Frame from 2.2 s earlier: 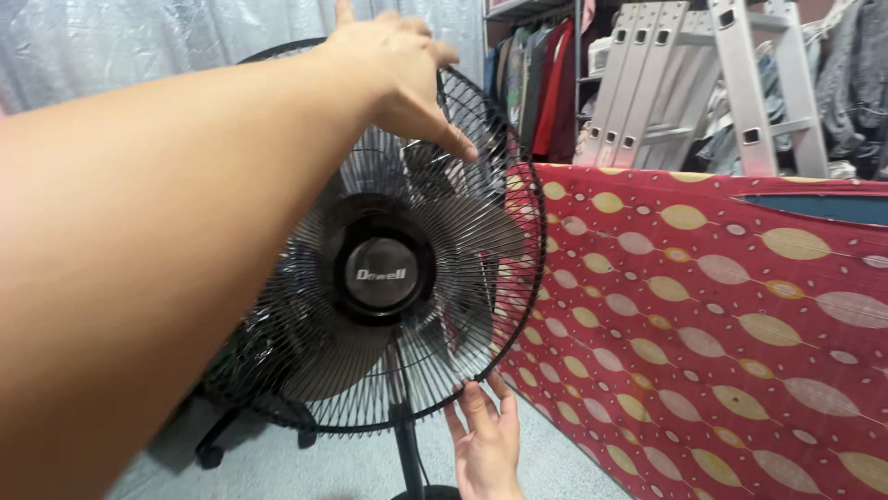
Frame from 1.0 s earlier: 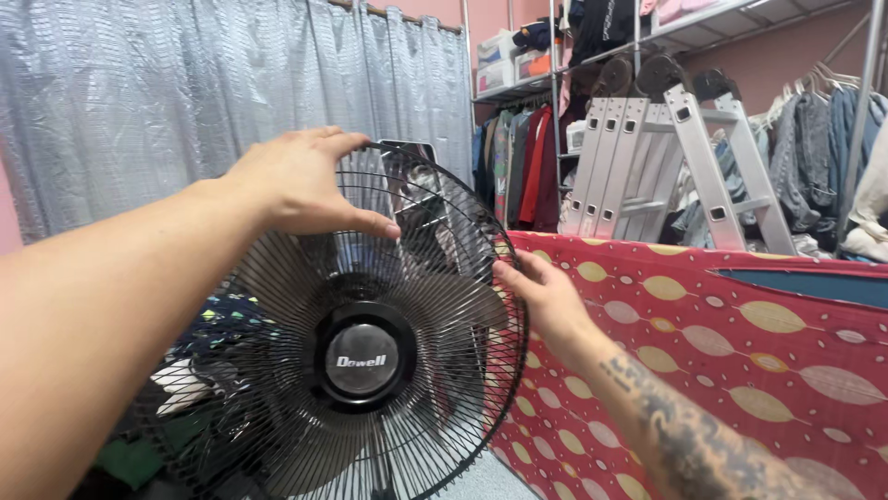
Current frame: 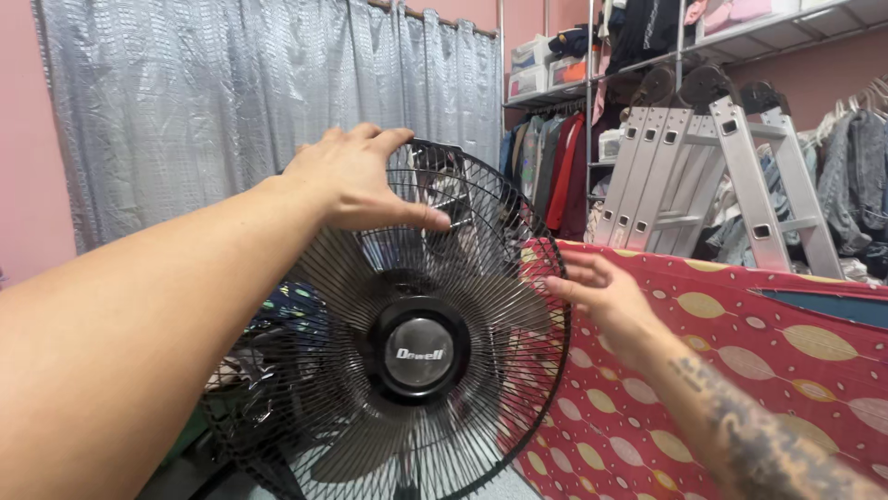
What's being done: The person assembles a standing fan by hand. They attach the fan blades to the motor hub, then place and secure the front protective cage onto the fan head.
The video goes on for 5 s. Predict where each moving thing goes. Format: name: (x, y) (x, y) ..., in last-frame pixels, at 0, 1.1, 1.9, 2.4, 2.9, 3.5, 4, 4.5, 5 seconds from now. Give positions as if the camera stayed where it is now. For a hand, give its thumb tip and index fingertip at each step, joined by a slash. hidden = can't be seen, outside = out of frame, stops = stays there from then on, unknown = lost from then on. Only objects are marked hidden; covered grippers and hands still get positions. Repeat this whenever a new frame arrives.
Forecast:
black standing fan with round wire cage: (413, 347) (452, 342) (460, 337) (456, 337) (490, 305) (507, 306) (485, 315) stops
left hand: (442, 228)/(401, 126) (243, 293)/(238, 290) (328, 381)/(237, 273) (327, 367)/(234, 274) (345, 468)/(358, 451) (359, 463)/(357, 462) (347, 461)/(346, 456) (355, 460)/(363, 453) (355, 464)/(368, 456)
right hand: (550, 281)/(556, 260) (335, 221)/(334, 153) (373, 244)/(336, 165) (364, 240)/(328, 156) unknown

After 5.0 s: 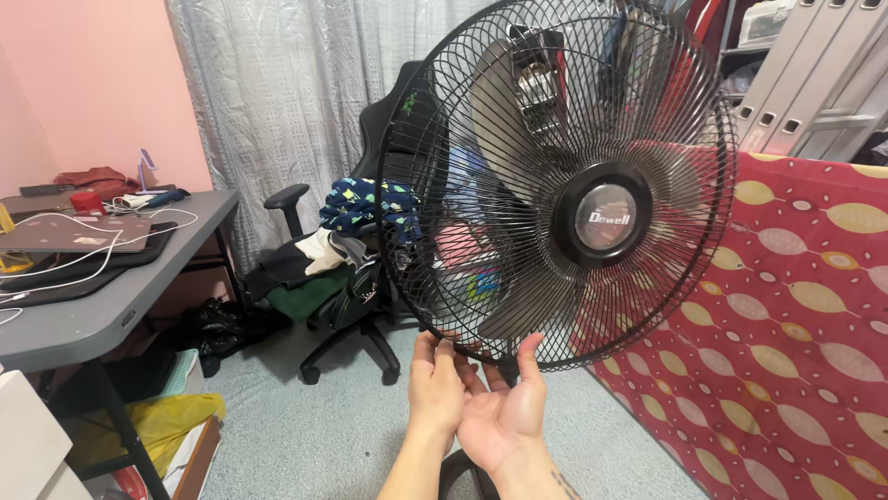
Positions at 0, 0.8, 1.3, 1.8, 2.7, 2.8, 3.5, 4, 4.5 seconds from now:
black standing fan with round wire cage: (586, 208) (593, 213) (571, 215) (571, 208) (535, 206) (532, 213) (543, 228) (544, 235) (534, 229)
left hand: (445, 340)/(456, 336) (487, 359)/(464, 359) (507, 336)/(453, 353) (501, 331)/(457, 343) (744, 194)/(795, 77) (695, 110)/(635, 19) (702, 156)/(631, 63) (702, 160)/(682, 8) (672, 174)/(689, 51)
right hand: (542, 338)/(473, 345) (821, 213)/(805, 207) (708, 142)/(701, 122) (706, 140)/(703, 115) (614, 364)/(611, 349) (609, 370)/(609, 354) (615, 368)/(622, 361) (631, 367)/(631, 352) (729, 191)/(710, 181)

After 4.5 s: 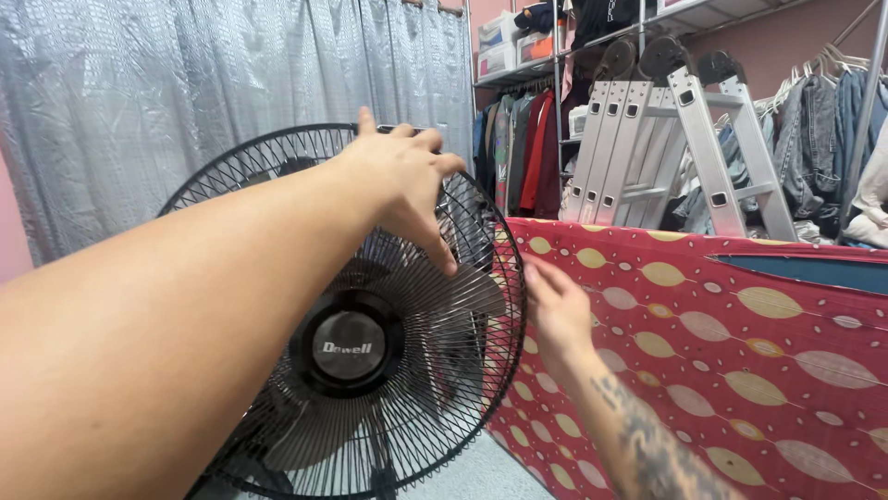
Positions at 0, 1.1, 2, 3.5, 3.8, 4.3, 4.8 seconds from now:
black standing fan with round wire cage: (350, 336) (331, 338) (245, 399) (234, 404) (246, 419) (203, 443) (203, 443)
left hand: (447, 277)/(455, 162) (456, 286)/(465, 181) (281, 383)/(93, 357) (249, 375)/(147, 387) (254, 380)/(147, 400) (224, 379)/(204, 367) (180, 334)/(240, 313)
right hand: (531, 271)/(519, 261) (484, 302)/(511, 255) (486, 291)/(503, 250) (488, 285)/(495, 247) (484, 292)/(502, 251) (456, 310)/(468, 289) (505, 263)/(461, 271)

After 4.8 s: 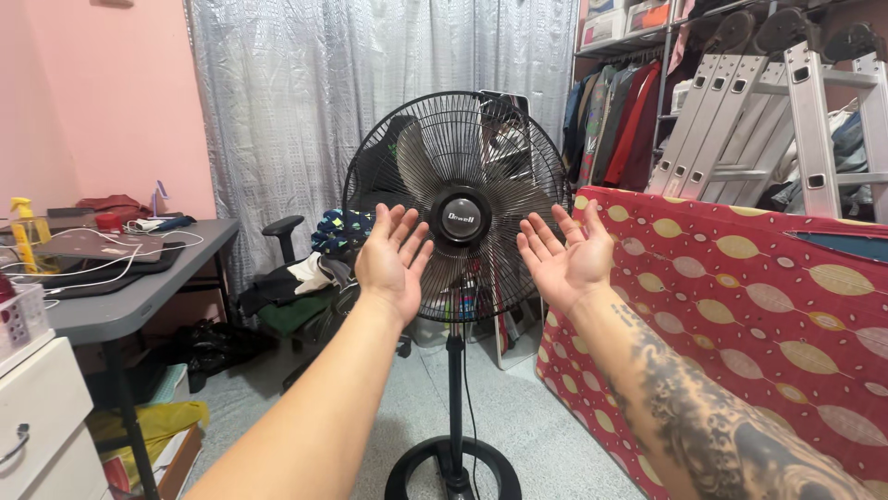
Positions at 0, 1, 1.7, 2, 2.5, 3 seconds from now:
left hand: (379, 208)/(402, 208) (349, 218)/(400, 205) (349, 228)/(401, 214) (348, 231)/(405, 217) (342, 243)/(405, 222) (339, 247)/(403, 225)
right hand: (593, 201)/(554, 206) (635, 207)/(576, 205) (652, 226)/(592, 219) (644, 237)/(589, 224) (629, 238)/(586, 221) (627, 237)/(582, 222)

